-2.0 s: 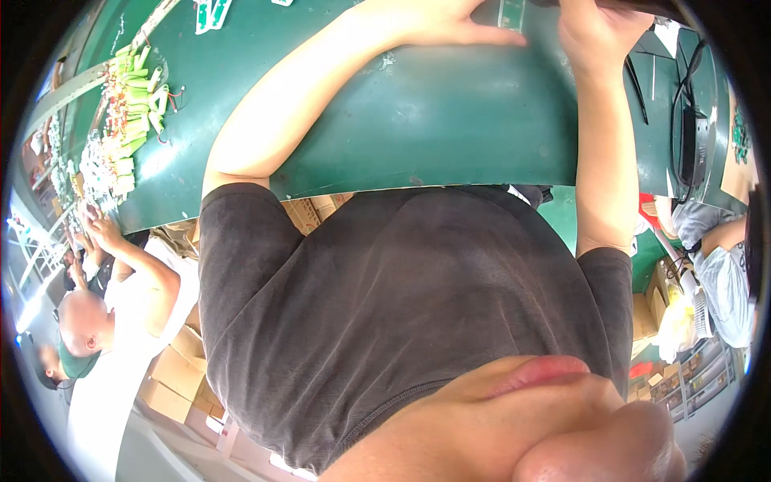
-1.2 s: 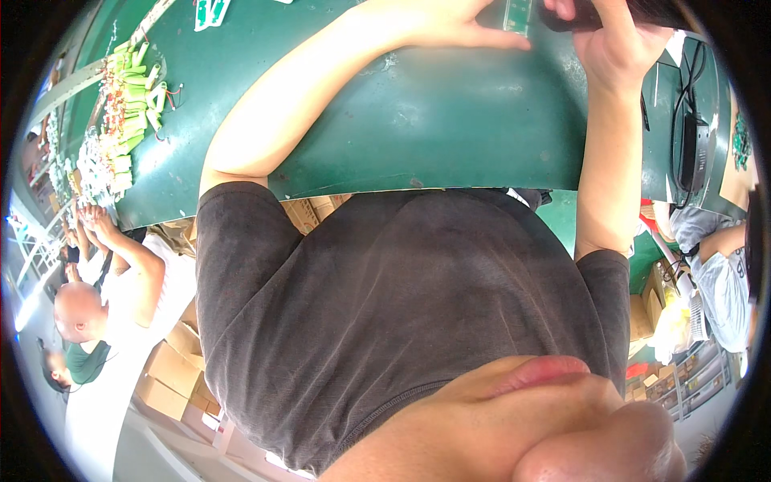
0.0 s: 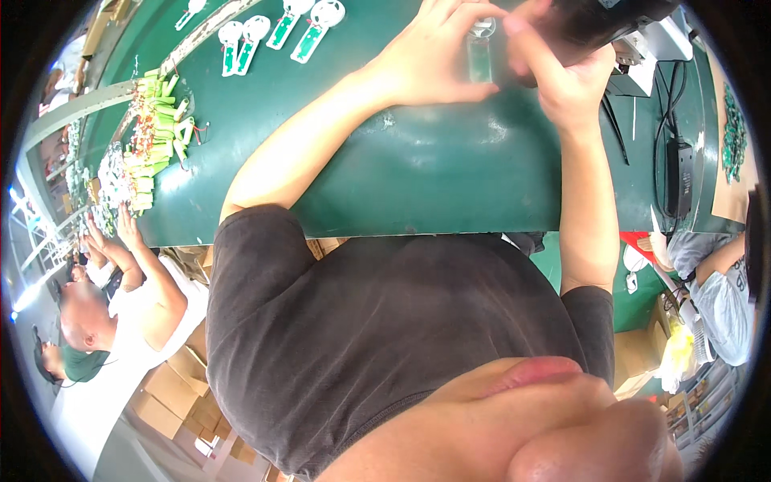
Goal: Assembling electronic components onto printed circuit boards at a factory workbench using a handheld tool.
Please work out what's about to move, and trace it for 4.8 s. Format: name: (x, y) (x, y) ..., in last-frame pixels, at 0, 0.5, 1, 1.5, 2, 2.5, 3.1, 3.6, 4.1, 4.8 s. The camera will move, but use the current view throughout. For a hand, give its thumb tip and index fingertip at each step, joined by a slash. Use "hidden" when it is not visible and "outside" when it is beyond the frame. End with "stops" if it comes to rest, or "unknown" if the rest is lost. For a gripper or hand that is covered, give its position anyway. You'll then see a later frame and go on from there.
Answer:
black electric screwdriver: (584, 24) (592, 8) (590, 7) (603, 10) (596, 20) outside outside outside outside (603, 39)
white housing with green circuit board: hidden outside outside (180, 10) (251, 5) (411, 40) (358, 58) stops
white housing with green circuit board: hidden hidden hidden hidden hidden hidden hidden hidden outside (505, 81)
left hand: (490, 84)/(509, 8) outside (223, 1)/outside outside outside (410, 57)/(385, 33) outside outside outside (509, 105)/(524, 57)
right hand: (513, 18)/(526, 29) (515, 24)/(522, 18) (515, 27)/(519, 25) (522, 22)/(536, 4) (530, 25)/(537, 28) (518, 12)/(519, 12) (495, 18)/outside (509, 12)/outside (528, 5)/outside unknown

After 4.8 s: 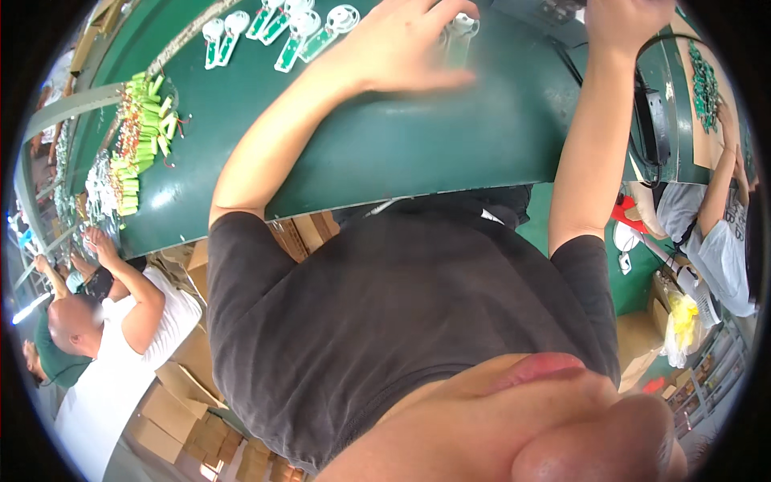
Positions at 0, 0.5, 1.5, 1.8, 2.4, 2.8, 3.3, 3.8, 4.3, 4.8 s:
black electric screwdriver: outside (545, 11) outside outside hidden outside outside outside outside (658, 3)
white housing with green circuit board: (459, 39) (473, 50) outside hidden hidden hidden hidden hidden hidden hidden
white housing with green circuit board: hidden hidden (423, 52) (423, 52) (423, 52) (423, 52) (423, 52) (423, 52) (423, 52) (447, 38)
left hand: (467, 61)/(473, 15) (474, 68)/(466, 48) outside outside (474, 66)/(470, 40) (478, 74)/(474, 51) (478, 73)/(472, 50) (479, 71)/(472, 47) outside (447, 78)/(463, 34)

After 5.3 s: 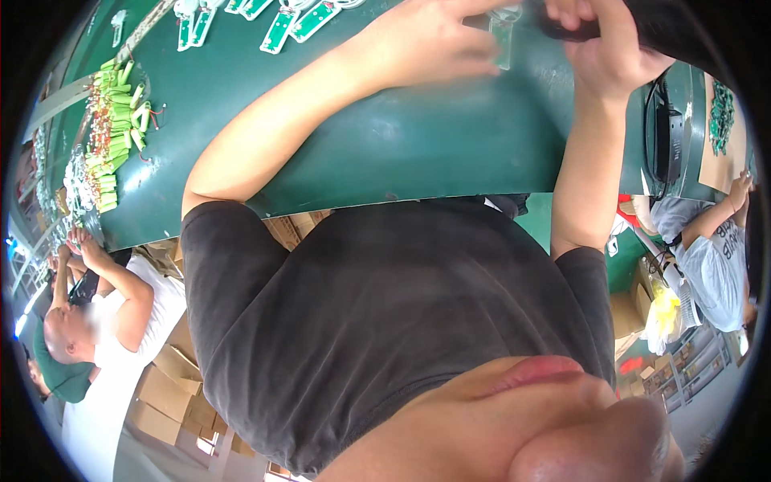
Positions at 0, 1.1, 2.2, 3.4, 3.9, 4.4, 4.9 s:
black electric screwdriver: (644, 24) outside outside hidden (674, 37) (611, 9) outside

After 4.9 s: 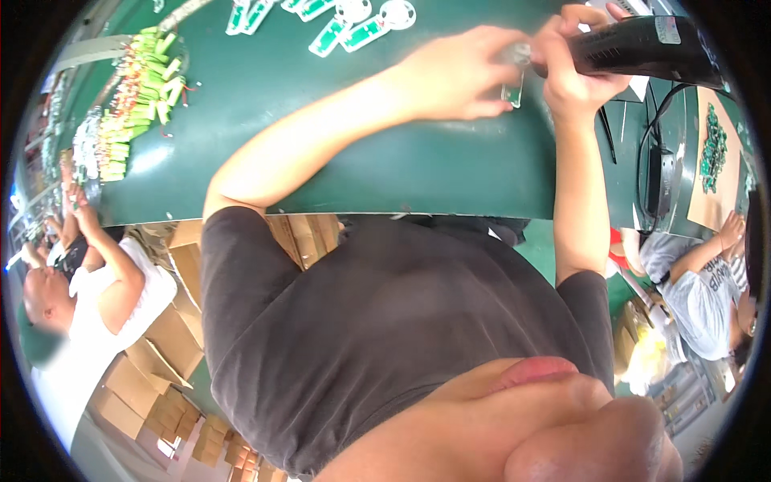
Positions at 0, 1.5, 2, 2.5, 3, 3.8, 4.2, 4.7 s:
black electric screwdriver: (632, 48) (697, 74) (637, 64) (622, 50) (584, 22) (699, 91) (629, 69) (600, 57)
white housing with green circuit board: hidden hidden hidden hidden hidden (529, 77) (499, 73) (507, 88)
left hand: (504, 106)/(509, 82) (518, 99)/(535, 81) (512, 105)/(520, 81) (511, 103)/(523, 74) outside (528, 97)/(554, 67) (478, 91)/(504, 71) (499, 114)/(498, 84)

